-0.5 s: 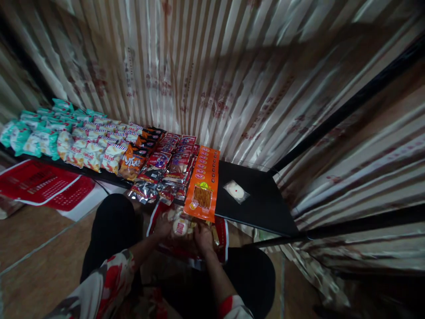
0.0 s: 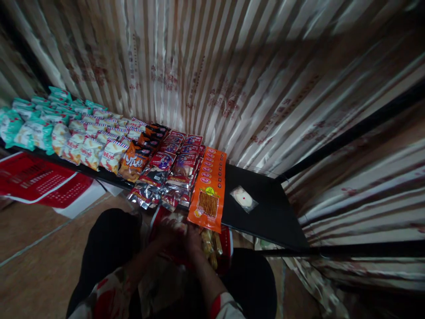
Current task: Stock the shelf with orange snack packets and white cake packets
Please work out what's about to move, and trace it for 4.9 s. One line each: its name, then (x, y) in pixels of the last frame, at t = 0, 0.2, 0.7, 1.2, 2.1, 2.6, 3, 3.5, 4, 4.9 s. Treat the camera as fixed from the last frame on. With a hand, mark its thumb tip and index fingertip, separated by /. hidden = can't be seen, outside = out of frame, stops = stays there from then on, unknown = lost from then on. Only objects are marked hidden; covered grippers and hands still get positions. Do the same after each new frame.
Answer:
white cake packet with red label: (177, 225) (177, 228) (190, 237) (201, 253) (228, 266) (233, 262) (239, 263) (250, 260) (264, 256) (257, 203)
left hand: (175, 231)/(177, 223) (176, 237)/(177, 226) (180, 240)/(177, 228) (204, 285)/(201, 272) unknown
right hand: (185, 233)/(186, 224) (184, 237)/(185, 226) (194, 242)/(194, 239) (206, 253)/(206, 244) (232, 272)/(226, 264) (241, 265)/(238, 255) (248, 268)/(243, 255) unknown

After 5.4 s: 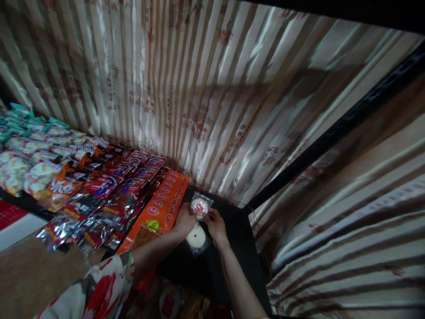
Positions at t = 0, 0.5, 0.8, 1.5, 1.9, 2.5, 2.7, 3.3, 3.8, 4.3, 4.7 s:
white cake packet with red label: (200, 208) (196, 199) (196, 195) (196, 191) stops
white cake packet with red label and dot: (197, 237) (197, 237) (197, 237) (197, 237) (197, 237) (197, 237) (199, 239) (194, 253) (190, 276) (194, 279) (191, 275)
left hand: (194, 212)/(192, 206) (195, 206)/(194, 198) (195, 205)/(196, 195) (196, 200)/(195, 192) (196, 202)/(195, 192) (197, 217)/(199, 214) (198, 232)/(200, 224) (202, 286)/(200, 250) (185, 292)/(198, 274) (194, 277)/(195, 268) (194, 265)/(188, 258)
right hand: (203, 213)/(206, 210) (201, 203)/(202, 202) (200, 199)/(202, 198) (201, 195)/(201, 194) (201, 195)/(202, 194) (205, 210)/(205, 206) (207, 219)/(206, 214) (206, 249)/(202, 241) (203, 272)/(198, 261) (216, 271)/(202, 264) (202, 278)/(199, 267)

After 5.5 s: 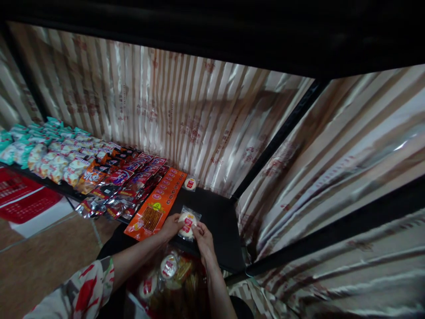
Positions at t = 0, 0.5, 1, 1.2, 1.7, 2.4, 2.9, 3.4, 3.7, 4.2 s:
white cake packet with red label and dot: (188, 224) (189, 215) (190, 207) (190, 202) (191, 191) (191, 187) stops
left hand: (187, 223)/(187, 219) (185, 215)/(185, 212) (184, 209)/(183, 201) (186, 208)/(185, 198) (187, 203)/(189, 193) (188, 198)/(190, 188) (188, 197)/(189, 189) (191, 197)/(193, 191) (190, 213)/(195, 207) (173, 266)/(181, 268)
right hand: (193, 225)/(193, 222) (194, 217)/(193, 214) (195, 207)/(195, 205) (195, 202)/(194, 201) (195, 192)/(195, 192) (195, 188)/(195, 188) (195, 188)/(196, 189) (198, 191)/(200, 192) (200, 203)/(200, 204) (184, 258)/(183, 253)

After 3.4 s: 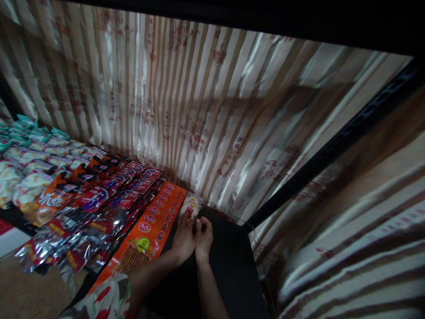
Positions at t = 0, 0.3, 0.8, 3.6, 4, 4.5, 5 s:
left hand: (191, 230)/(192, 218) (188, 261)/(195, 247) outside outside outside outside outside/(158, 317)
right hand: (199, 220)/(201, 219) (203, 244)/(203, 241) outside outside outside outside outside

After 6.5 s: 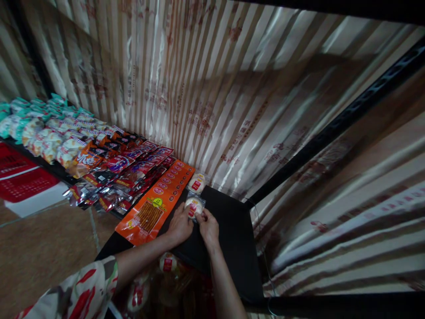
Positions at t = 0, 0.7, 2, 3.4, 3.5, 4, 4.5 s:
white cake packet with red label: (193, 208) (195, 192) (196, 188) stops
left hand: (190, 221)/(189, 205) (193, 213)/(194, 198) (195, 206)/(195, 193) (173, 288)/(182, 273) (162, 290)/(171, 283) (139, 292)/(141, 271) (140, 288)/(147, 275)
right hand: (198, 213)/(198, 209) (199, 199)/(201, 196) (199, 196)/(202, 196) (179, 271)/(173, 261) (168, 280)/(162, 268) (149, 286)/(149, 275) (148, 287)/(147, 271)

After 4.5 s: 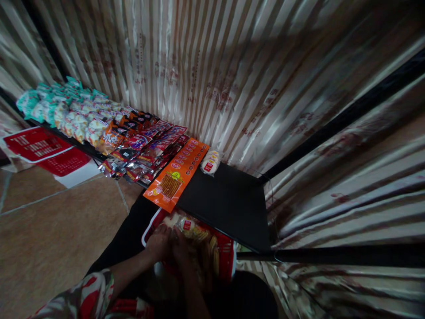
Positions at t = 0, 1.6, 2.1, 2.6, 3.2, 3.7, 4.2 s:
white cake packet with red label: hidden hidden (179, 242) (182, 248) (190, 245) (193, 238) (198, 226)
right hand: (174, 239)/(172, 229) (189, 238)/(186, 234) unknown

